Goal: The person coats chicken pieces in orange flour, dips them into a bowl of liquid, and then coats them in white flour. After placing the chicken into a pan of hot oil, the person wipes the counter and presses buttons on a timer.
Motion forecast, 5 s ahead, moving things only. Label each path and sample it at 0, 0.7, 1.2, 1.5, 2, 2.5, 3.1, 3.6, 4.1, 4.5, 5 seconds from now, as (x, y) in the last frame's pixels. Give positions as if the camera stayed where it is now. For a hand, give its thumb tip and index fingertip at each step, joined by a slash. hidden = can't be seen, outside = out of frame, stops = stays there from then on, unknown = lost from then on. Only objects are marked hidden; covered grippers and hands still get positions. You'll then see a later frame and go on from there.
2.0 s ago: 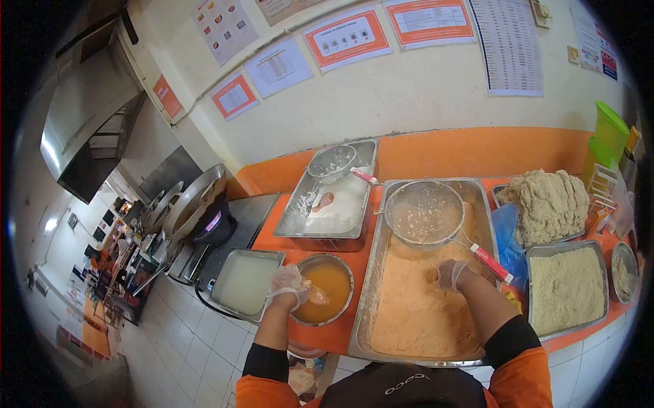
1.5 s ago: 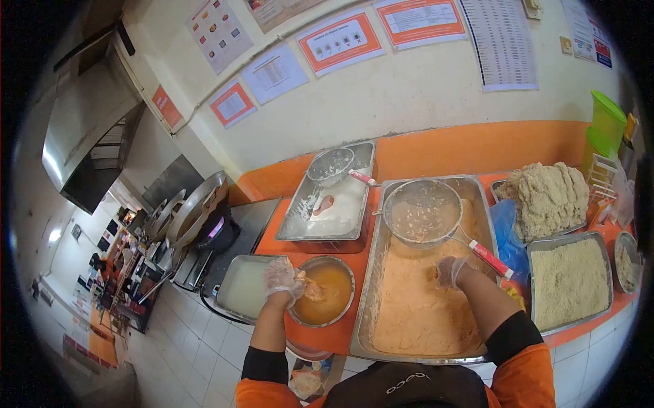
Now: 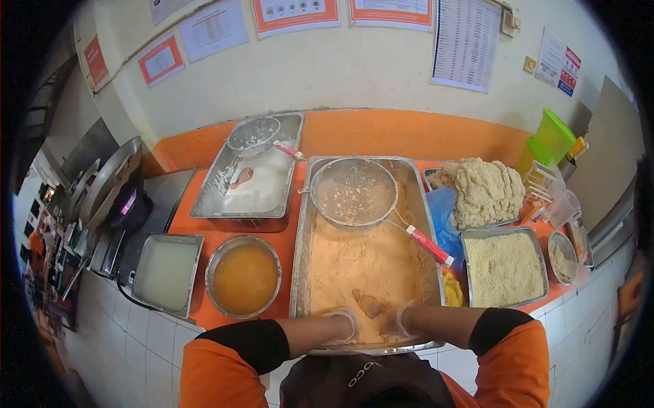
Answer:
chicken piece with orange coating: (370, 304) hidden hidden hidden hidden hidden (367, 276) (371, 272) (366, 265) (362, 260) (358, 253)
left hand: (344, 335)/(340, 329) (346, 289)/(343, 279) (346, 307)/(346, 303) (364, 296)/(356, 289) (356, 296)/(349, 287) (349, 322)/(348, 313) (368, 290)/(360, 278) (361, 284)/(356, 276) (348, 289)/(341, 279) (354, 308)/(354, 299) (338, 262)/(337, 257)
right hand: (387, 334)/(384, 327) (364, 304)/(370, 285) (368, 306)/(362, 295) (369, 301)/(374, 290) (368, 297)/(372, 282) (373, 323)/(372, 318) (372, 290)/(376, 280) (360, 286)/(362, 275) (379, 278)/(388, 267) (365, 311)/(371, 302) (350, 267)/(360, 258)

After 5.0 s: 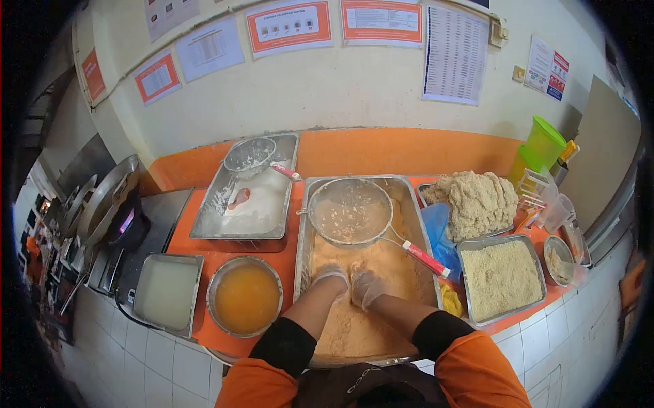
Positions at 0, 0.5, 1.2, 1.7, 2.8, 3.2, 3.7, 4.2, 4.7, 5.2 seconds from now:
chicken piece with orange coating: (357, 270) hidden hidden (342, 269) (365, 276) (374, 278) (355, 264) (357, 276) (360, 289) (359, 291)
left hand: (338, 280)/(336, 275) (347, 263)/(333, 264) (352, 327)/(352, 319) (347, 284)/(342, 270) (341, 298)/(342, 292) (341, 319)/(344, 315) (362, 262)/(351, 269) (348, 274)/(343, 267) (342, 300)/(343, 294) (351, 297)/(348, 292)
right hand: (349, 284)/(359, 275) (352, 293)/(355, 288) (362, 340)/(365, 336) (346, 290)/(351, 282) (383, 310)/(382, 302) (359, 334)/(358, 329) (364, 277)/(368, 276) (373, 288)/(378, 275) (373, 298)/(379, 292) (363, 304)/(362, 295)

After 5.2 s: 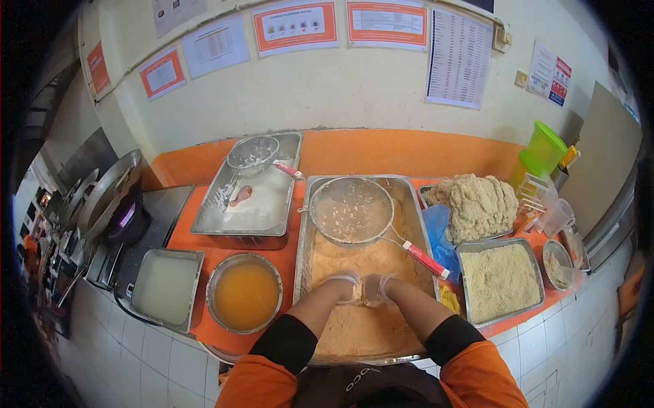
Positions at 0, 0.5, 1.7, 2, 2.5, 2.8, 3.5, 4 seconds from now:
chicken piece with orange coating: (358, 291) hidden (361, 248) (386, 263) (360, 209) (343, 219) stops
left hand: (350, 296)/(347, 291) (348, 258)/(348, 254) (371, 250)/(365, 246) (330, 253)/(344, 261) (344, 258)/(344, 266) (350, 263)/(354, 271) (352, 265)/(349, 274) (357, 274)/(356, 278)
right hand: (362, 303)/(362, 295) (372, 280)/(375, 272) (375, 281)/(370, 276) (388, 272)/(384, 265) (367, 202)/(371, 195) (393, 243)/(398, 239) (405, 230)/(408, 231) (380, 284)/(390, 267)

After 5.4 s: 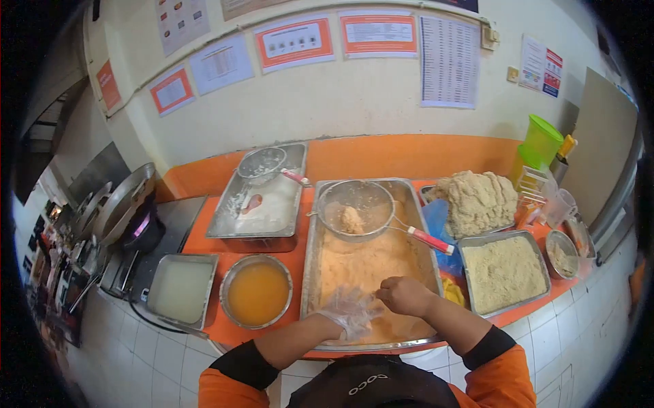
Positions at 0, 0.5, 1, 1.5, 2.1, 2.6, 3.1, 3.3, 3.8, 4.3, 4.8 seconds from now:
steel tray of orange flour: (371, 265) (371, 265) (358, 267) (352, 248) (353, 200) (352, 192) stops
round steel bowl of orange liquid: (255, 291) (255, 291) (255, 291) (255, 291) (255, 291) (255, 291) (255, 292) (269, 293) (293, 298) (329, 300) (321, 290)
left hand: (367, 327)/(377, 307) (337, 341)/(348, 324) (271, 393)/(262, 385) outside outside (216, 364)/(204, 365) (161, 308)/(157, 313) (157, 282)/(143, 279) (203, 306)/(184, 285) (176, 313)/(163, 313) (172, 301)/(160, 299)
right hand: (386, 299)/(383, 295) (387, 289)/(390, 288) (378, 356)/(367, 346) (372, 319)/(366, 314) (365, 248)/(356, 242) (332, 265)/(334, 253) (284, 307)/(286, 296) (300, 315)/(301, 305) (333, 322)/(337, 310) (386, 304)/(386, 298) (389, 276)/(406, 265)

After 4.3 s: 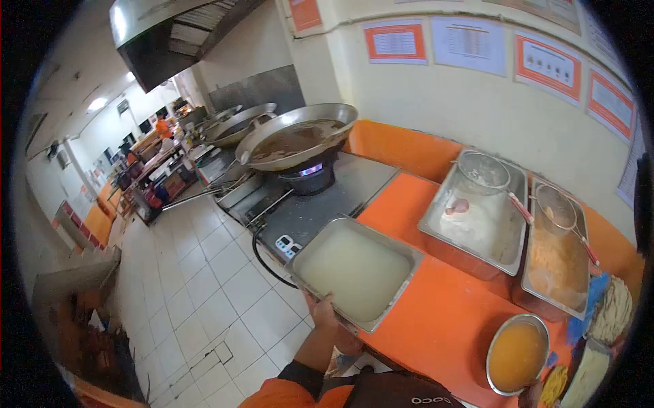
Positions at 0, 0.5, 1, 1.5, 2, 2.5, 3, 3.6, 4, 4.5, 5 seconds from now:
steel tray of white flour: (477, 213) (477, 213) (477, 213) (480, 221) (463, 265) (460, 291) (455, 283) stops
round steel bowl of orange liquid: (516, 354) (525, 344) stops
steel pan of cloudy water: (356, 270) (354, 260) (353, 241) (355, 232) stops
left hand: (330, 291)/(308, 281) (334, 277)/(316, 266) (338, 254)/(320, 245) (341, 247)/(322, 240) (337, 240)/(316, 232) (398, 308)/(401, 304) (437, 280)/(436, 284) (433, 327)/(441, 315) (416, 276)/(449, 279) (414, 259)/(443, 251) (390, 248)/(409, 251)
right hand: (533, 371)/(534, 365) (553, 349)/(567, 345) (488, 260)/(491, 245) (475, 264)/(479, 262) (436, 340)/(442, 330) (432, 372)/(436, 361) (442, 313)/(457, 318) (441, 317)/(441, 318) (411, 333)/(413, 329) (386, 339)/(387, 327) (446, 326)/(446, 315)

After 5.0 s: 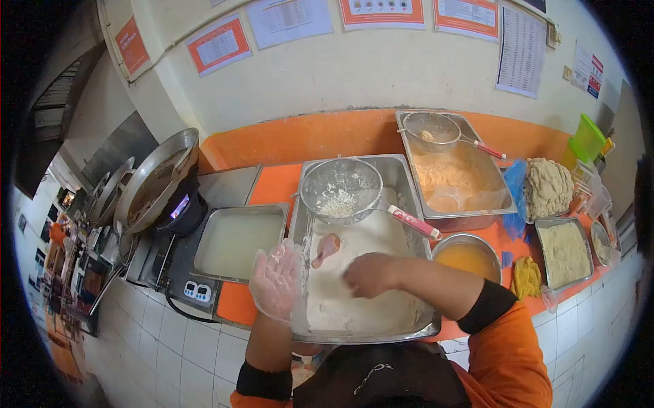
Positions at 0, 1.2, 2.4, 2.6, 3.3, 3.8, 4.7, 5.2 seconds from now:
raw pink chicken drumstick: (326, 248) (326, 248) (326, 248) (326, 248) (319, 270) hidden hidden hidden
left hand: (258, 252)/(281, 245) (346, 296)/(343, 297) (339, 303)/(331, 302) (286, 306)/(276, 303) (290, 309)/(287, 305) (290, 309)/(284, 305) (349, 290)/(344, 285) (354, 278)/(347, 273)
right hand: (360, 295)/(355, 285) (366, 304)/(363, 299) (357, 241)/(365, 234) (369, 220)/(381, 212) (305, 266)/(308, 243) (332, 326)/(322, 313) (361, 288)/(362, 283) (355, 290)/(354, 284)

